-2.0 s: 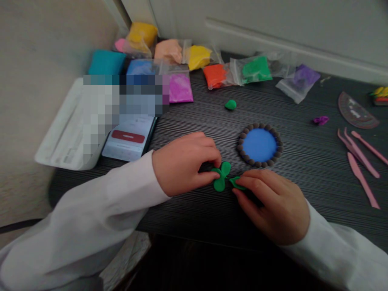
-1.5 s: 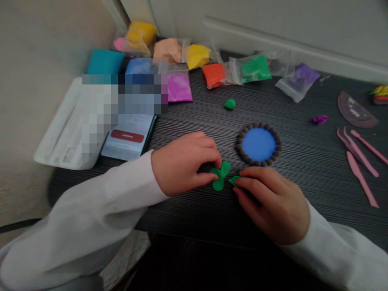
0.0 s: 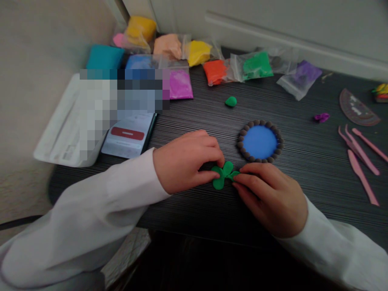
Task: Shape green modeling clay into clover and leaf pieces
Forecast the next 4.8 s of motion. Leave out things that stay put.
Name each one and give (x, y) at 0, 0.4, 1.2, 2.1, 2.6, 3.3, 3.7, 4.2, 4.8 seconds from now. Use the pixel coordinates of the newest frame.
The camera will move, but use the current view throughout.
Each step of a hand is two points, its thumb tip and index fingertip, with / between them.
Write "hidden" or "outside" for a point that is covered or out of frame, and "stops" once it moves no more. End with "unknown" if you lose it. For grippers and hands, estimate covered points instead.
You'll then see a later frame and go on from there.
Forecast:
green three-leaf clay clover: (222, 175) (222, 174) (222, 174) (252, 175) (252, 178) (261, 166) (256, 166) stops
single green clay leaf: (233, 175) (235, 177) (234, 178) (244, 186) stops
left hand: (220, 174)/(220, 169) (219, 175)/(220, 169) (216, 175)/(219, 168) (241, 184)/(250, 172) (245, 187)/(251, 180) (253, 177)/(252, 172) (257, 178)/(254, 171) stops
right hand: (241, 188)/(234, 178) (242, 190)/(237, 180) (242, 191)/(235, 181) (255, 191)/(254, 176) (254, 191)/(251, 183) (260, 179)/(258, 171) (257, 179)/(257, 175) (259, 181)/(256, 173) (262, 181)/(257, 173)

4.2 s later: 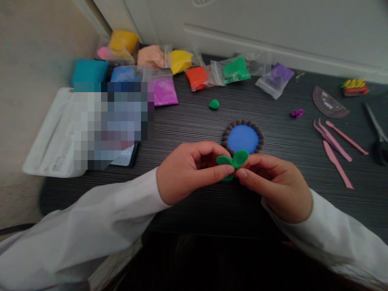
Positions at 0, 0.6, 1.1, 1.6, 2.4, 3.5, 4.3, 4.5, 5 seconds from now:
green three-leaf clay clover: (234, 161) (234, 161) (234, 161) (232, 158) (231, 159) (233, 184) (219, 146) (218, 145) (218, 151)
single green clay leaf: (228, 178) (228, 178) (228, 178) (228, 178) (228, 178) (228, 178) (228, 178) (223, 176) (218, 172)
left hand: (234, 171)/(233, 166) (234, 171)/(234, 166) (234, 172)/(234, 166) (232, 169)/(232, 162) (232, 171)/(237, 161) (221, 180)/(232, 181) (216, 149)/(214, 140) (217, 145)/(217, 138) (220, 154)/(218, 149)
right hand: (237, 175)/(235, 169) (240, 175)/(236, 169) (238, 175)/(234, 170) (240, 176)/(241, 173) (243, 171)/(239, 166) (246, 185)/(234, 176) (234, 180)/(228, 163) (227, 184)/(223, 169) (239, 179)/(234, 171)

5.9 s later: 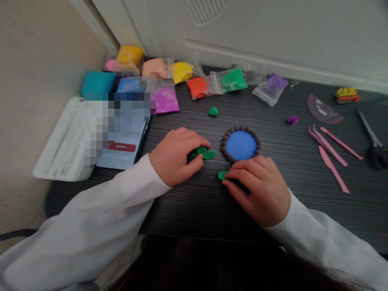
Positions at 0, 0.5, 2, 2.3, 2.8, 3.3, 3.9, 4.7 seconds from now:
green three-leaf clay clover: (204, 154) (206, 151) (224, 181) (226, 174) (263, 196) (272, 188) (274, 185) (275, 187)
single green clay leaf: (223, 175) (222, 181) (213, 190) (213, 190) hidden hidden hidden hidden
pink plastic clay knife: (333, 169) (333, 169) (333, 169) (333, 169) (351, 169) (338, 170) (379, 210) (350, 212)
left hand: (203, 157)/(210, 149) (202, 151)/(207, 141) (220, 172)/(223, 168) (226, 186)/(234, 161) (263, 204)/(271, 188) (270, 195)/(282, 182) (268, 194)/(276, 191) (272, 201)/(281, 196)
right hand: (228, 185)/(225, 178) (230, 192)/(221, 183) (232, 187)/(230, 188) (238, 180)/(235, 182) (327, 167)/(331, 155) (332, 175)/(334, 172) outside (325, 213)/(326, 206)

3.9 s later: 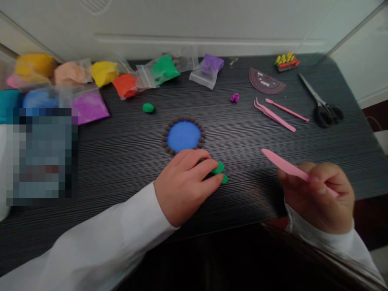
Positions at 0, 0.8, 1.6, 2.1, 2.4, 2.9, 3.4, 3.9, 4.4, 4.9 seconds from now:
pink plastic clay knife: (298, 172) (280, 180) (267, 189) (267, 189) (266, 189) (270, 188) (266, 193) (268, 203) (263, 205) (279, 159)
left hand: (214, 182)/(224, 177) (220, 188)/(228, 181) (217, 188)/(225, 182) (217, 188)/(225, 182) (217, 189)/(225, 183) (217, 188)/(225, 182) (217, 189)/(225, 183) (216, 188)/(225, 183) (218, 187)/(224, 182) (191, 163)/(200, 147)
right hand: (313, 186)/(317, 188) (271, 186)/(268, 179) (264, 197)/(251, 188) (265, 195)/(252, 187) (264, 194)/(251, 186) (267, 195)/(255, 185) (264, 197)/(250, 189) (264, 210)/(253, 199) (261, 210)/(249, 200) (272, 172)/(269, 158)

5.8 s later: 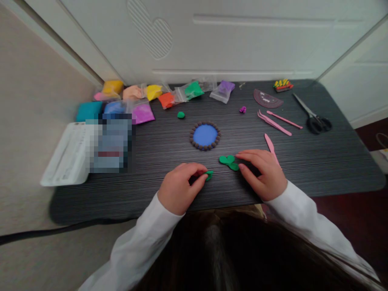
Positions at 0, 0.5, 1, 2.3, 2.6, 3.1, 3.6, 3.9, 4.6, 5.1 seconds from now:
green three-leaf clay clover: (229, 162) (227, 163) (227, 163) (223, 155) stops
single green clay leaf: (209, 174) (224, 169) (218, 168) (218, 163) (217, 162) (219, 162) (219, 161) (220, 162) (218, 166) (217, 168)
left hand: (207, 176)/(208, 172) (224, 169)/(223, 168) (216, 169)/(217, 166) (207, 160)/(211, 155) (209, 159)/(215, 155) (213, 159)/(217, 155) (215, 158)/(216, 156) (216, 162)/(216, 152) (221, 178)/(219, 158) (220, 179)/(219, 162)
right hand: (243, 169)/(237, 159) (236, 166)/(229, 159) (233, 170)/(228, 159) (229, 168)/(226, 162) (228, 169)/(226, 163) (228, 169)/(227, 163) (229, 168)/(227, 162) (231, 169)/(228, 163) (229, 171)/(225, 164) (228, 172)/(222, 165)

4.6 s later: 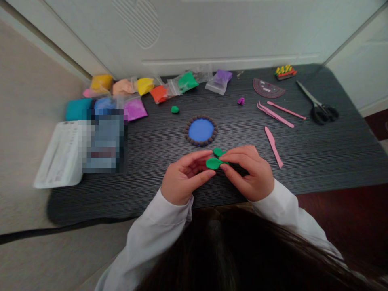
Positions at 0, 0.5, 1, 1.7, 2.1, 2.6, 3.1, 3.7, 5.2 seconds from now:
green three-leaf clay clover: (219, 152) (219, 152) (221, 157) (219, 159) (218, 159) (217, 159) (217, 160) (217, 160) hidden
left hand: (217, 176)/(214, 154) (215, 176)/(214, 159) (211, 168)/(212, 157) (211, 168)/(211, 158) (211, 168)/(211, 158) (211, 167)/(211, 155) (211, 165)/(212, 155) (213, 166)/(210, 147) unknown
right hand: (225, 168)/(221, 161) (224, 169)/(218, 162) (226, 158)/(225, 150) (222, 162)/(223, 155) (222, 161)/(222, 155) (221, 162)/(218, 158) (220, 162)/(217, 159) (222, 160)/(218, 156) unknown

